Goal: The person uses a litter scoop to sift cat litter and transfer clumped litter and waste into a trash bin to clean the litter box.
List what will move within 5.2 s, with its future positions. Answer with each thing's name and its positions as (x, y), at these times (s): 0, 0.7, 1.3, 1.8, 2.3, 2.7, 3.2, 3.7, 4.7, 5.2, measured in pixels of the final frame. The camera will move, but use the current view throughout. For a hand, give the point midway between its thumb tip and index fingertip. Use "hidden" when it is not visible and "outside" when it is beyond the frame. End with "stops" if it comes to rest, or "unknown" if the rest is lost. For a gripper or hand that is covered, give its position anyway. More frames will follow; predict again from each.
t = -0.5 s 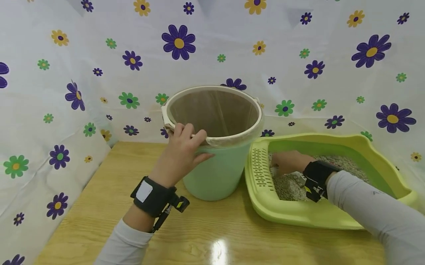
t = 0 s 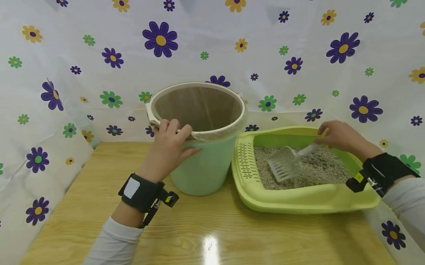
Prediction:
white slotted litter scoop: (290, 161) (288, 162) (267, 155) (270, 156) (282, 151) (290, 144) (298, 131) (301, 120) (290, 138) (285, 143)
right hand: (299, 141) (298, 161) (271, 155) (275, 155) (293, 154) (299, 153) (305, 147) (303, 140) (299, 153) (298, 156)

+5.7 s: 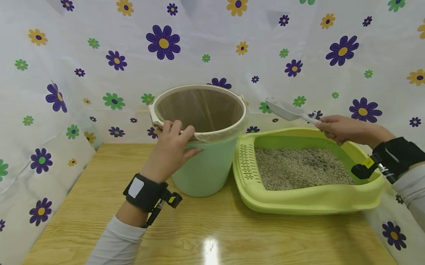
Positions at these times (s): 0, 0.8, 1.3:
white slotted litter scoop: (291, 112) (218, 101) (235, 79)
right hand: (304, 130) (245, 104) (247, 106)

